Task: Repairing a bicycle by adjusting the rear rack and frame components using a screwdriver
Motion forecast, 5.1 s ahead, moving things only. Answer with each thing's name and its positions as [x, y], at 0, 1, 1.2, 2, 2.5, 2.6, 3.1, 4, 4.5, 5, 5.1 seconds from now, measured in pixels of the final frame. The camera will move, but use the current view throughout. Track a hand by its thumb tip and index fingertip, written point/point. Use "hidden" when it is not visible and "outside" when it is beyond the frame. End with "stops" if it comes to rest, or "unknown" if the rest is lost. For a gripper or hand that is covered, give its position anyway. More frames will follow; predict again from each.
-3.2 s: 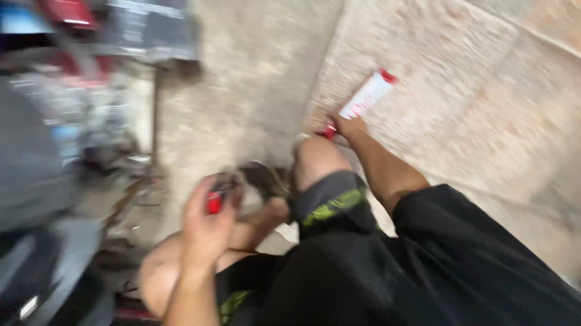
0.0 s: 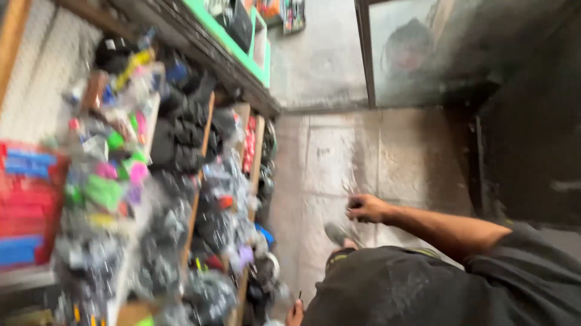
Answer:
red folding hex key set: [298, 306] outside outside outside outside outside outside outside outside stops
left hand: [293, 285]/[298, 293] outside outside outside outside outside outside outside outside outside outside
right hand: [347, 215]/[350, 214] outside outside outside outside outside outside outside outside outside outside

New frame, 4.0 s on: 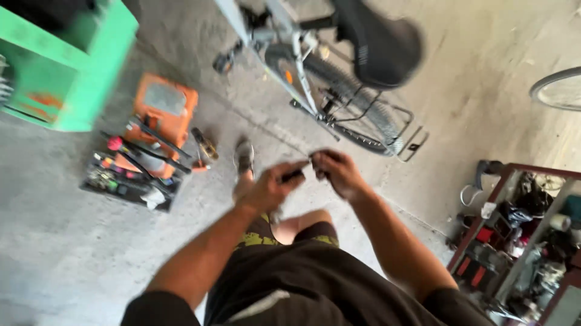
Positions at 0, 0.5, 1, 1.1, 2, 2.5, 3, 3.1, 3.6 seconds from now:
red folding hex key set: [290, 176] [266, 107] [274, 107] [274, 103] [275, 72] [275, 78] [276, 77] [277, 76] [273, 73]
small silver bolt: [283, 164] [282, 90] [293, 74] [293, 72] [291, 56] hidden hidden hidden hidden
left hand: [303, 178]/[305, 161] [275, 104]/[277, 94] [276, 96]/[280, 85] [273, 94]/[276, 82] [282, 73]/[283, 62] [282, 80]/[282, 67] [286, 79]/[285, 66] [286, 79]/[285, 67] [284, 75]/[281, 62]
right hand: [317, 153]/[312, 155] [287, 87]/[282, 88] [303, 81]/[298, 74] [301, 77]/[305, 66] [292, 72]/[292, 64] [301, 66]/[301, 60] stops

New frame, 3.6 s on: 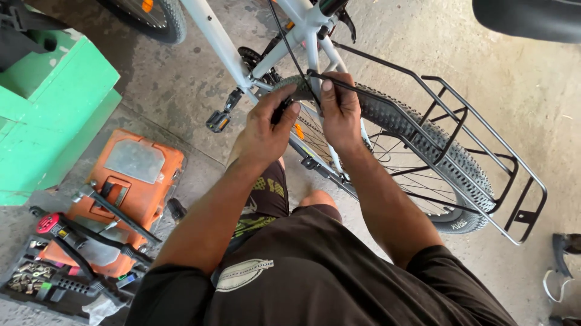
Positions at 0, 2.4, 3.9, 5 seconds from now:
red folding hex key set: [281, 110] [123, 188] stops
thin metal file: hidden [146, 292] [310, 85] [316, 85]
black rear bike rack: [454, 134] [349, 88] [464, 108] [467, 111]
left hand: [297, 102]/[292, 84] [159, 301]/[150, 302] [298, 98]/[280, 107] [309, 96]/[287, 97]
right hand: [326, 84]/[320, 84] [320, 109]/[329, 92] [368, 94]/[381, 104] [374, 99]/[386, 104]

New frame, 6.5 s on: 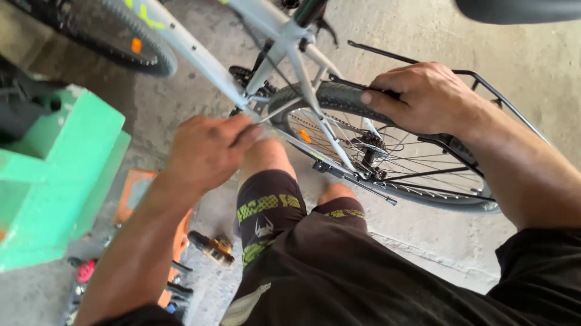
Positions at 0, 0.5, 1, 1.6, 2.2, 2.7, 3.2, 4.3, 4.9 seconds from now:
thin metal file: [277, 112] outside outside [382, 57] [391, 63] [405, 50] [392, 55] [376, 57] hidden
black rear bike rack: [468, 109] [495, 133] [518, 139] [521, 144] [522, 146] [523, 147] [522, 150] [522, 151] [486, 130]
left hand: [257, 128]/[245, 130] outside outside [390, 43]/[365, 6] [389, 75]/[382, 9] [385, 93]/[393, 15] [391, 89]/[386, 29] [385, 86]/[360, 42] outside
right hand: [364, 97]/[377, 99] [398, 74]/[402, 61] [416, 85]/[440, 105] [417, 103]/[446, 123] [420, 107]/[448, 125] [422, 110]/[452, 127] [423, 110]/[450, 130] [424, 110]/[454, 131] [397, 77]/[416, 98]

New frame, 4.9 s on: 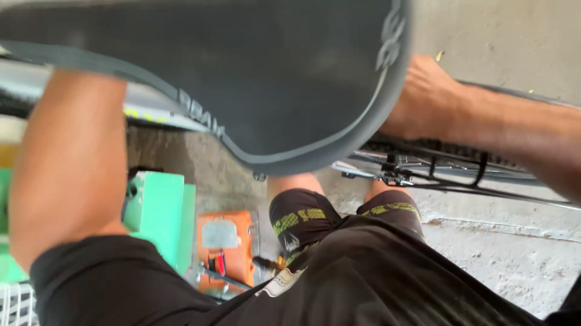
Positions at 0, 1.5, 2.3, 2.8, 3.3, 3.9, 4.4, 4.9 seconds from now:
orange T-handle hex driver: hidden hidden hidden hidden hidden [276, 222] [288, 213] [222, 243]
thin metal file: hidden [305, 168] [233, 236] [227, 225] [238, 224] hidden hidden hidden
black rear bike rack: [463, 145] [372, 157] hidden hidden [451, 126] stops
small silver bolt: hidden hidden hidden hidden [330, 202] [348, 207] [364, 211] [317, 202]
left hand: [145, 20]/[136, 19] [312, 167]/[297, 148] [247, 243]/[240, 231] [248, 237]/[240, 231] [255, 241]/[250, 242] [289, 211]/[285, 208] [294, 213]/[278, 207] [232, 233]/[214, 235]
right hand: [353, 106]/[384, 117] [314, 104]/[354, 103] [404, 211]/[400, 205] [370, 223]/[362, 219] [329, 206]/[324, 200] [384, 217]/[376, 212] [368, 213]/[363, 205] [323, 206]/[313, 196]

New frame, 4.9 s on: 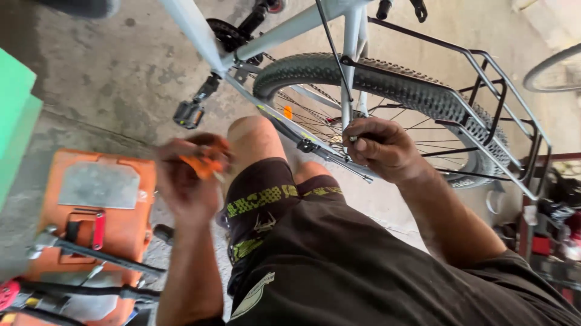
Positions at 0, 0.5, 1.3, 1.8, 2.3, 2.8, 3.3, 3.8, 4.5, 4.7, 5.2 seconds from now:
orange T-handle hex driver: [203, 163] [263, 184] [283, 198] [260, 159] [266, 141] [274, 129] [277, 118] [277, 118] [291, 119] [292, 123] [295, 129]
small silver bolt: [352, 139] [357, 142] [361, 150] [330, 75] [337, 67] [344, 67] [339, 64] [339, 63] [344, 63] [346, 63] [352, 62]
left hand: [223, 152]/[194, 147] [261, 199]/[227, 175] [290, 202]/[287, 189] [264, 165]/[266, 156] [268, 145]/[268, 141] [277, 134]/[276, 117] [281, 128]/[275, 119] [280, 127]/[275, 120] [297, 131]/[285, 119] [298, 132]/[287, 119] [298, 134]/[291, 124]
right hand: [358, 144]/[351, 132] [364, 148]/[355, 137] [364, 152]/[355, 146] [355, 85]/[365, 64] [360, 69]/[360, 48] [368, 65]/[350, 56] [394, 59]/[366, 63] [386, 56]/[353, 59] [378, 59]/[353, 83] [376, 60]/[345, 70] [375, 57]/[340, 55]

